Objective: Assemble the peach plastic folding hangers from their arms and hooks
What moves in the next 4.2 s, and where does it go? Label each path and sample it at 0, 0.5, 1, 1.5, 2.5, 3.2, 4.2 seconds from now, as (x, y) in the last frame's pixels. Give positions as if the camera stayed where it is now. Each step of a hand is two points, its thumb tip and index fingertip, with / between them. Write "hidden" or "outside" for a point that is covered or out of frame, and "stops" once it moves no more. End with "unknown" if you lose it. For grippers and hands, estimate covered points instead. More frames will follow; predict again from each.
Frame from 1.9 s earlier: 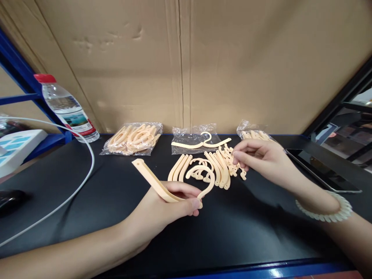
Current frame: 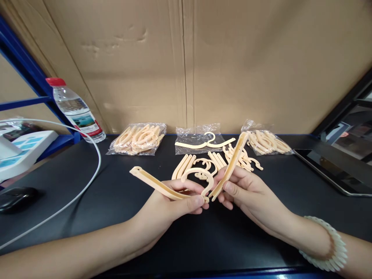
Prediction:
peach hanger arm with attached hook: (166, 190) (166, 195) (172, 192) (174, 195) (168, 193) (168, 188) (189, 144)
peach plastic hanger arm: (232, 167) (236, 172) (237, 174) (236, 178) (234, 177) (235, 172) (220, 142)
left hand: (208, 200)/(206, 197) (213, 210)/(217, 213) (212, 214)/(210, 210) (214, 220)/(215, 219) (211, 202)/(203, 204) (209, 196)/(199, 199) (185, 140)/(183, 141)
right hand: (222, 183)/(217, 180) (215, 202)/(213, 193) (216, 203)/(214, 197) (216, 214)/(213, 209) (211, 204)/(213, 200) (214, 196)/(215, 190) (224, 131)/(224, 131)

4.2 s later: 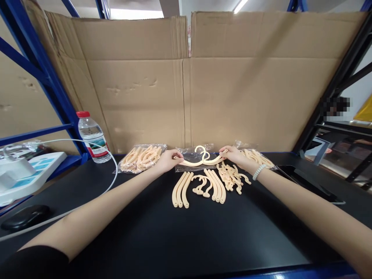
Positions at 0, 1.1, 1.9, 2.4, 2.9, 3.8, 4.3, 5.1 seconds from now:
peach plastic hanger arm: (185, 190) (185, 190) (185, 190) (185, 190) (185, 190) (185, 190) (185, 190) (192, 182)
left hand: (185, 159)/(183, 159) (190, 173)/(191, 175) (187, 204)/(190, 200) (188, 204)/(195, 200) (187, 202)/(194, 200) (188, 206)/(196, 204) (190, 209)/(197, 210) (196, 202)/(201, 200)
right hand: (218, 151)/(218, 151) (225, 160)/(224, 161) (214, 226)/(217, 234) (215, 228)/(216, 236) (215, 226)/(215, 235) (215, 203)/(214, 210) (214, 215)/(214, 223) (210, 195)/(208, 195)

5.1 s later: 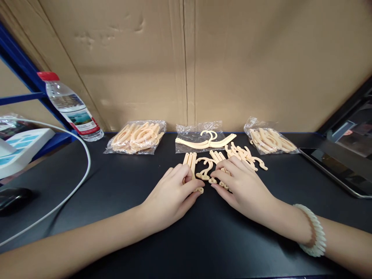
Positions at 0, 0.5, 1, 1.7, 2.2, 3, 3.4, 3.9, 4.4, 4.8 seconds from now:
peach plastic hanger arm: (193, 167) (195, 169) (193, 171) (199, 151) (172, 163) (175, 189) (172, 201) (175, 204) (176, 199) (176, 198)
peach plastic hanger hook: (213, 173) (216, 171) (231, 157) (239, 158) (229, 161) (225, 184) (223, 191) stops
left hand: (198, 190)/(204, 187) (199, 188)/(208, 188) (187, 171)/(200, 173) (189, 178)/(203, 177) (199, 184)/(197, 178) (210, 205)/(208, 199) (213, 213)/(206, 209) (216, 215)/(204, 212) (216, 213)/(202, 209) (215, 212)/(200, 208)
right hand: (215, 182)/(212, 181) (218, 175)/(213, 177) (235, 157)/(232, 158) (240, 157)/(233, 159) (230, 165)/(224, 154) (215, 199)/(213, 200) (213, 204)/(216, 205) (211, 204)/(218, 206) (209, 205)/(218, 207) (208, 209)/(217, 208)

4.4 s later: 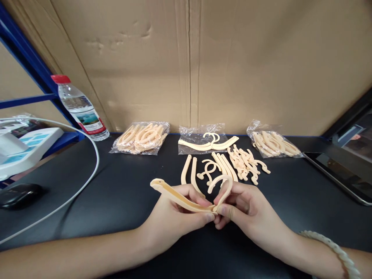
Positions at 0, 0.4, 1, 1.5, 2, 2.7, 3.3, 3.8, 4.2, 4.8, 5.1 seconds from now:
peach plastic hanger arm: (180, 199) (180, 198) (181, 196) (180, 199) (178, 193) (179, 191) (174, 187) stops
peach plastic hanger hook: (226, 190) (226, 191) (226, 191) (226, 191) (223, 185) (215, 185) (207, 177) (208, 177) (208, 177) (206, 175) (205, 173)
peach plastic hanger arm: (221, 166) (221, 166) (221, 166) (221, 166) (221, 166) (221, 166) (221, 166) (224, 168) (234, 159) (220, 150) (228, 146)
left hand: (218, 214)/(204, 210) (217, 214)/(202, 210) (216, 214)/(201, 208) (216, 210)/(201, 207) (215, 211)/(201, 205) (217, 209)/(215, 209) (212, 199)/(208, 199) (212, 200)/(209, 200) (212, 200)/(208, 200) (211, 198)/(207, 198) (211, 197)/(207, 195)
right hand: (212, 206)/(220, 208) (211, 210)/(220, 210) (210, 210)/(220, 212) (211, 206)/(222, 209) (210, 209)/(215, 209) (223, 187)/(224, 195) (239, 174)/(238, 177) (226, 186)/(222, 188) (247, 154)/(239, 155) (243, 164)/(239, 168) (242, 161)/(235, 160)

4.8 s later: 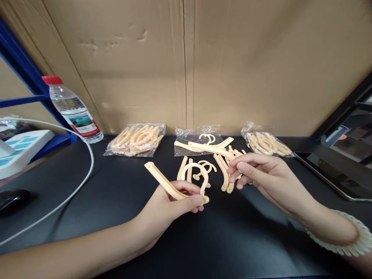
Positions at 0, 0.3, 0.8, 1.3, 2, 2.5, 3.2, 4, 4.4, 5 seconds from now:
peach plastic hanger arm: (169, 188) (168, 186) (166, 191) (166, 193) (169, 198) (171, 197) (172, 194) (168, 174) (185, 148) (192, 148)
peach plastic hanger hook: (201, 176) (200, 174) (197, 182) (202, 187) (203, 198) (205, 200) (202, 185) (198, 156) (207, 135) (207, 138)
peach plastic hanger arm: (214, 150) (222, 147) (235, 171) (233, 175) (235, 179) (234, 180) (228, 178) (228, 172) (226, 144) (221, 145)
left hand: (206, 199)/(202, 199) (206, 197)/(202, 195) (207, 203)/(203, 201) (208, 208)/(207, 204) (211, 215)/(213, 213) (213, 218)/(214, 217) (210, 210)/(209, 212) (187, 169)/(179, 169) (181, 144)/(174, 143) (184, 138)/(182, 138)
right hand: (237, 164)/(233, 168) (235, 162)/(229, 160) (215, 193)/(215, 188) (214, 203)/(213, 195) (214, 210)/(215, 203) (211, 213)/(213, 207) (210, 212)/(214, 208) (235, 161)/(232, 155) (233, 137)/(236, 134) (225, 134)/(225, 133)

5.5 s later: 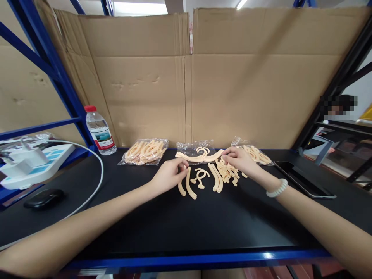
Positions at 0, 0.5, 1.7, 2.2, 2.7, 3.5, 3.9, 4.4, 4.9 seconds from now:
peach plastic hanger arm: (188, 184) (188, 184) (190, 182) (190, 181) (190, 180) (184, 169) (183, 171) (183, 173) (183, 177)
peach plastic hanger hook: (201, 179) (201, 179) (203, 183) (203, 183) (203, 185) (215, 178) (210, 186) (210, 188) (212, 186)
left hand: (187, 170)/(188, 169) (185, 191)/(190, 187) (190, 195)/(199, 199) (191, 196)/(199, 198) (185, 194)/(195, 199) (192, 191)/(200, 189) (193, 193)/(199, 199) (193, 197)/(203, 203) (199, 204)/(209, 207)
right hand: (221, 156)/(221, 157) (214, 182)/(217, 189) (205, 195)/(200, 192) (207, 195)/(201, 194) (205, 197)/(204, 199) (206, 183)/(207, 180) (202, 190)/(201, 194) (202, 193)/(204, 196) (201, 192)/(207, 197)

